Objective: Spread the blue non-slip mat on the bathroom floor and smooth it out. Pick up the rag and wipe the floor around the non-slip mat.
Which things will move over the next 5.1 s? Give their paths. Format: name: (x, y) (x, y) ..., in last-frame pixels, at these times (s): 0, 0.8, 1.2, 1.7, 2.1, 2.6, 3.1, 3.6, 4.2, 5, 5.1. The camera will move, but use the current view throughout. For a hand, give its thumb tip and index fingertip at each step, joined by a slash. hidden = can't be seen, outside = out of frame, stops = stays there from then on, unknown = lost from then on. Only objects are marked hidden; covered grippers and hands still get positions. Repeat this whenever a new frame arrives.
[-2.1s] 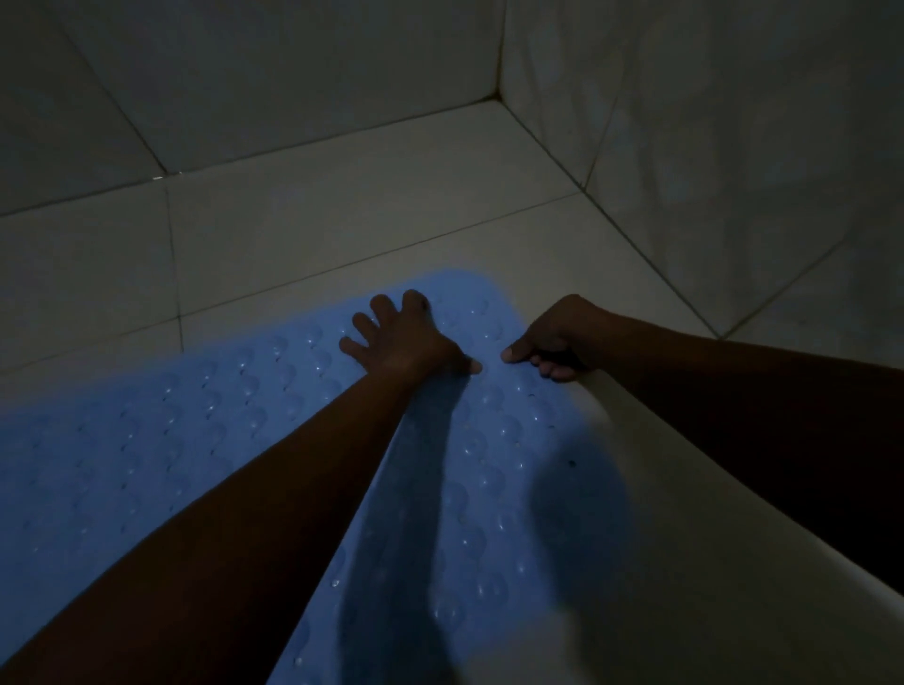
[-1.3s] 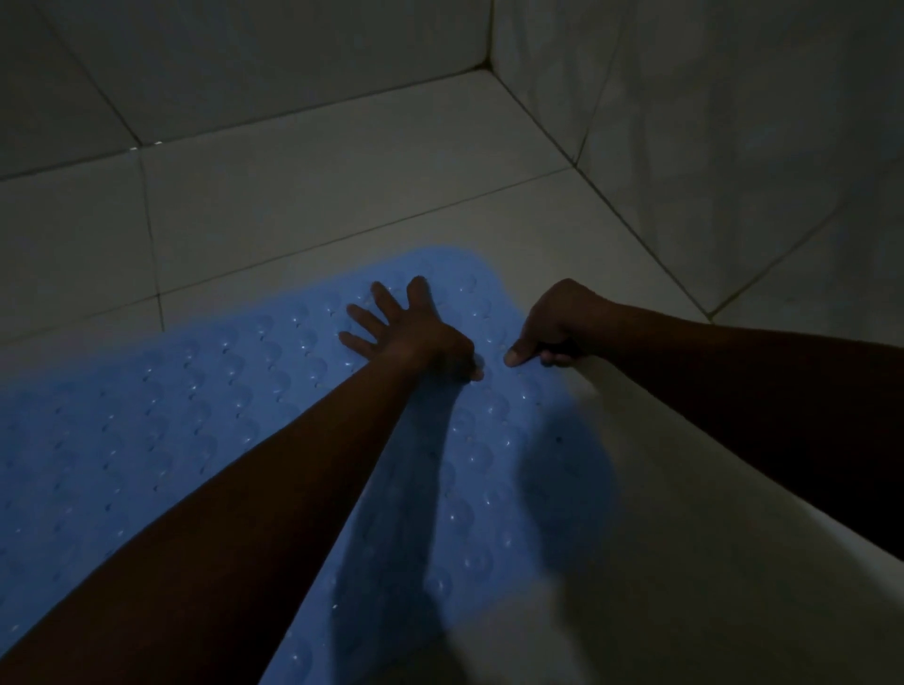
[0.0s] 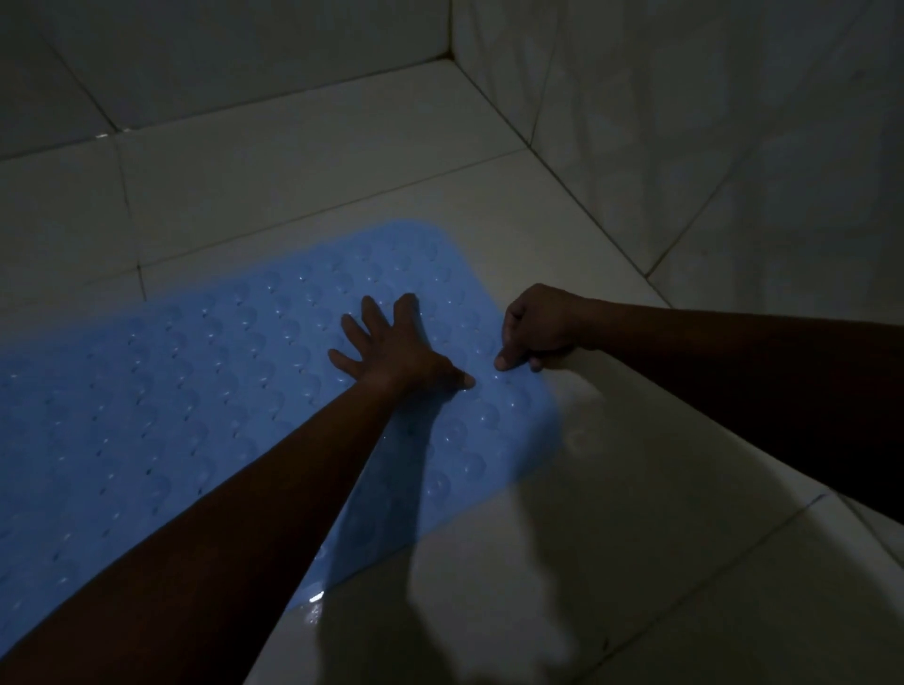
left hand: (474, 379)/(406, 289) (499, 404)/(438, 304) (494, 414)/(446, 300) (492, 415)/(432, 314) (441, 352)/(386, 258) outside unknown
right hand: (496, 370)/(512, 351) (500, 390)/(529, 379) (518, 407)/(529, 381) (507, 415)/(521, 365) (455, 321)/(483, 314) outside unknown

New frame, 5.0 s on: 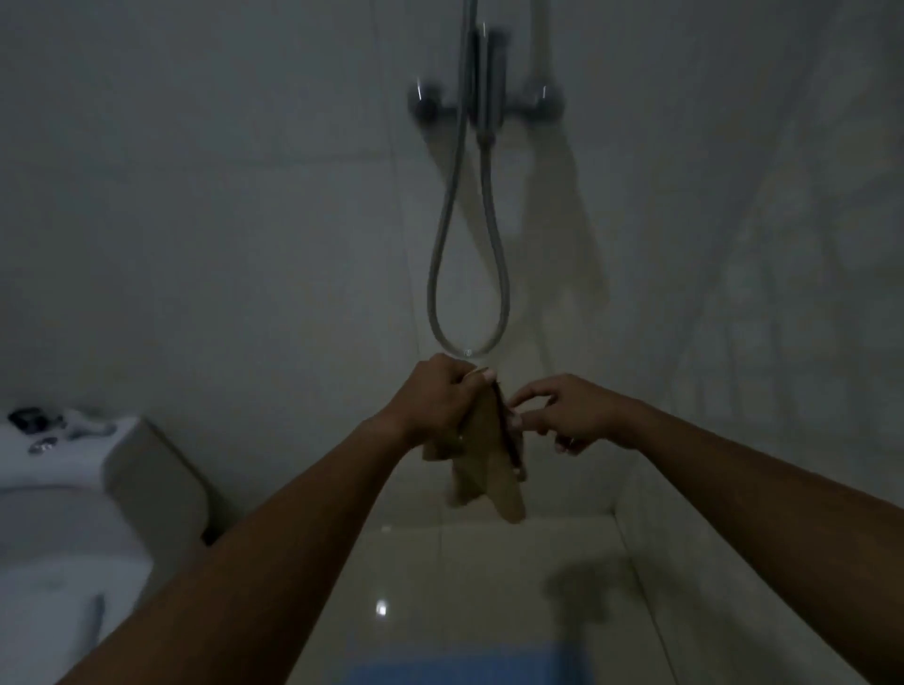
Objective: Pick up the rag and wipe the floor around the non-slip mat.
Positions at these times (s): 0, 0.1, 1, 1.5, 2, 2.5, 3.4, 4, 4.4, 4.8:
yellow-brown rag: (483, 441) (483, 490) (485, 622) (476, 577) (473, 586) (477, 625) (481, 618) (521, 624) (538, 575) (540, 555)
left hand: (492, 366)/(469, 407) (502, 426)/(487, 460) (454, 604)/(449, 598) (451, 602)/(446, 587) (448, 601)/(441, 584) (451, 605)/(448, 603) (451, 607)/(451, 593) (484, 618)/(476, 598) (501, 590)/(489, 571) (507, 592)/(491, 571)
right hand: (514, 419)/(510, 410) (522, 461)/(517, 470) (462, 621)/(480, 587) (458, 562)/(462, 547) (454, 584)/(457, 564) (456, 637)/(457, 600) (465, 620)/(469, 588) (504, 620)/(514, 590) (522, 565)/(539, 545) (523, 546)/(536, 526)

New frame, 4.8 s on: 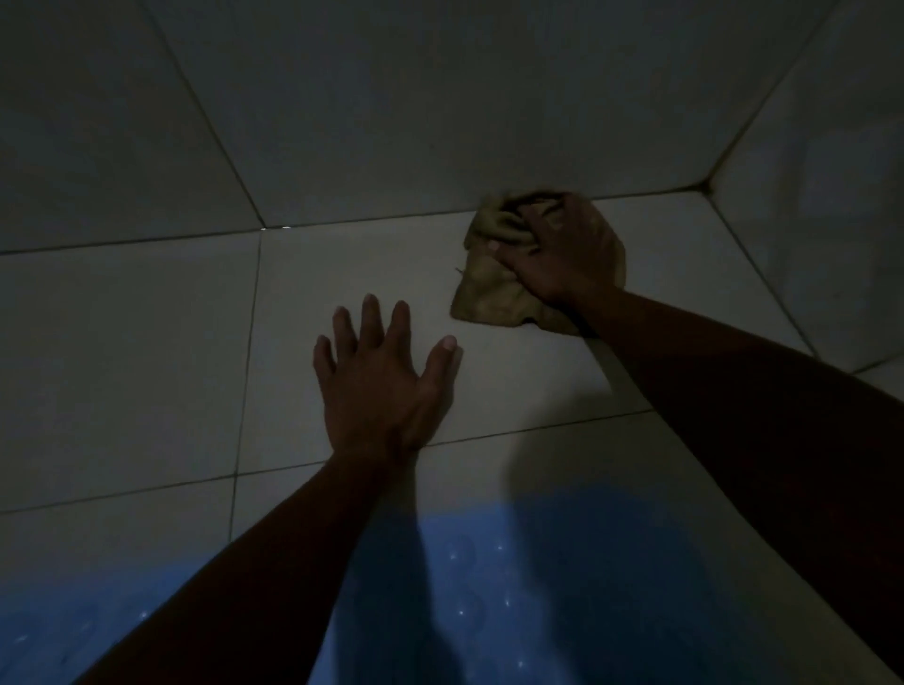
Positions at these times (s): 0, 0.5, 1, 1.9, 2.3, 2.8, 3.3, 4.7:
yellow-brown rag: (537, 263) (604, 250) (645, 233) (751, 452) (734, 433) outside outside outside
left hand: (446, 342)/(401, 303) (579, 290)/(546, 275) (596, 301)/(550, 266) (660, 451)/(629, 409) (670, 455)/(642, 398) outside/(758, 651) outside/(763, 654) outside
right hand: (492, 244)/(523, 208) (578, 248)/(607, 208) (626, 207)/(690, 189) (693, 434)/(814, 435) (692, 411)/(792, 394) outside outside outside

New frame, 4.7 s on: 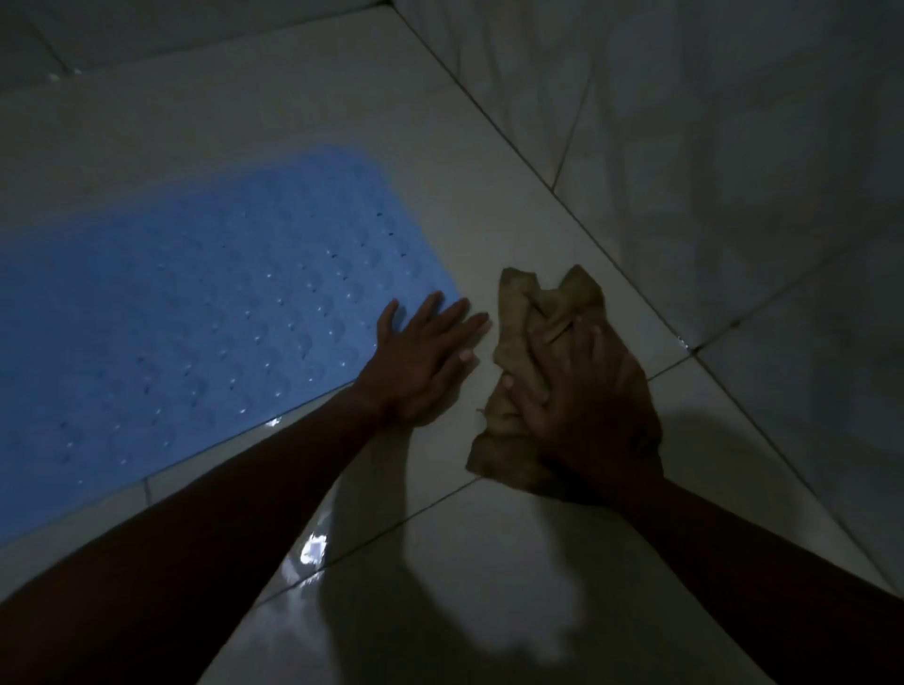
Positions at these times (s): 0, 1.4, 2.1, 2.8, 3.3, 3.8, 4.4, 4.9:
yellow-brown rag: (558, 388) (216, 606) (173, 674) outside outside outside outside (68, 162)
left hand: (468, 350)/(480, 313) outside/(62, 648) outside/(100, 656) outside outside outside outside outside
right hand: (516, 380)/(542, 327) outside/(68, 672) (162, 633)/(149, 663) outside outside outside outside outside

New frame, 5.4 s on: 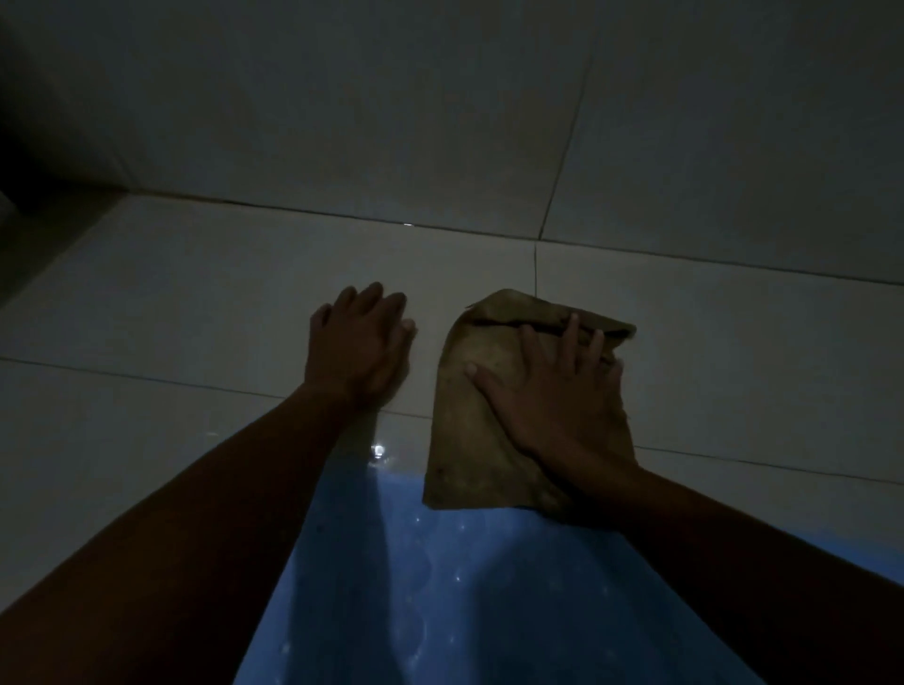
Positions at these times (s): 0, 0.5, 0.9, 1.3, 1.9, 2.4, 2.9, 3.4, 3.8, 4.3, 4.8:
yellow-brown rag: (525, 407) (502, 294) (440, 285) (438, 282) (451, 371) (346, 375) (285, 289) (246, 318) (145, 481) (49, 530) (45, 455)
left hand: (409, 320)/(398, 300) (399, 305)/(395, 284) (393, 291)/(382, 268) (197, 320)/(204, 308) (184, 327)/(196, 340) (179, 327)/(199, 321) (123, 305)/(136, 284) (114, 303)/(129, 280) outside/(33, 377) outside outside
right hand: (478, 365)/(531, 318) (454, 251)/(511, 239) (388, 256)/(414, 234) (377, 259)/(423, 227) (388, 353)/(449, 316) (273, 357)/(315, 347) (213, 265)/(272, 228) (164, 320)/(190, 293) (13, 518)/(43, 445) outside/(32, 467) outside

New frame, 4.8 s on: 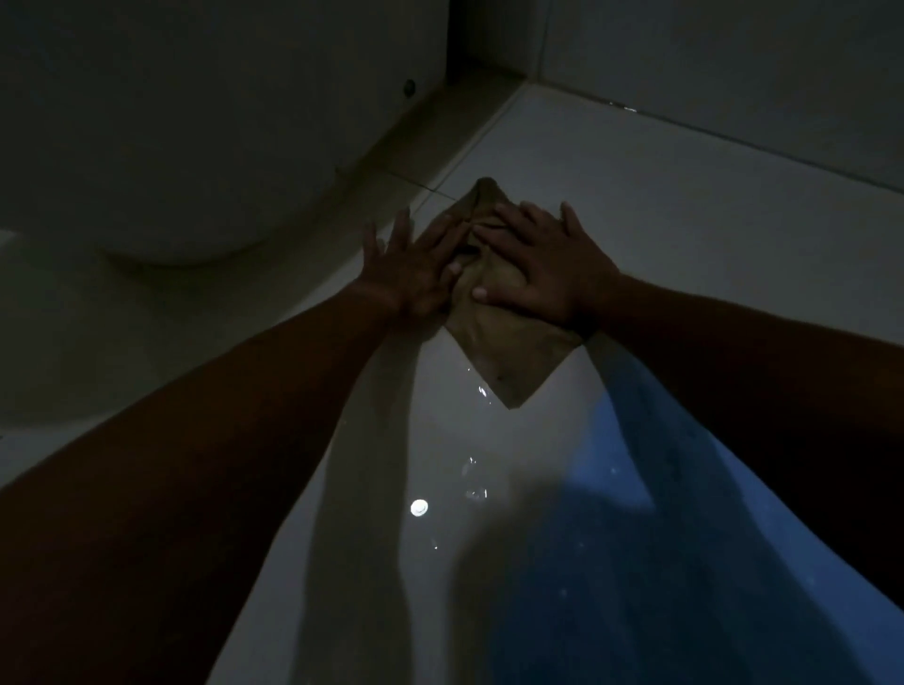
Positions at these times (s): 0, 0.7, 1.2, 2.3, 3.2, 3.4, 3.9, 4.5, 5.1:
yellow-brown rag: (501, 290) (454, 424) (381, 615) (362, 683) outside outside outside hidden hidden
left hand: (464, 264)/(466, 216) (389, 429)/(407, 360) (296, 667)/(313, 526) (298, 642)/(331, 504) outside outside outside unknown
right hand: (481, 286)/(481, 224) (408, 481)/(430, 377) outside/(353, 555) outside/(360, 565) outside outside outside unknown

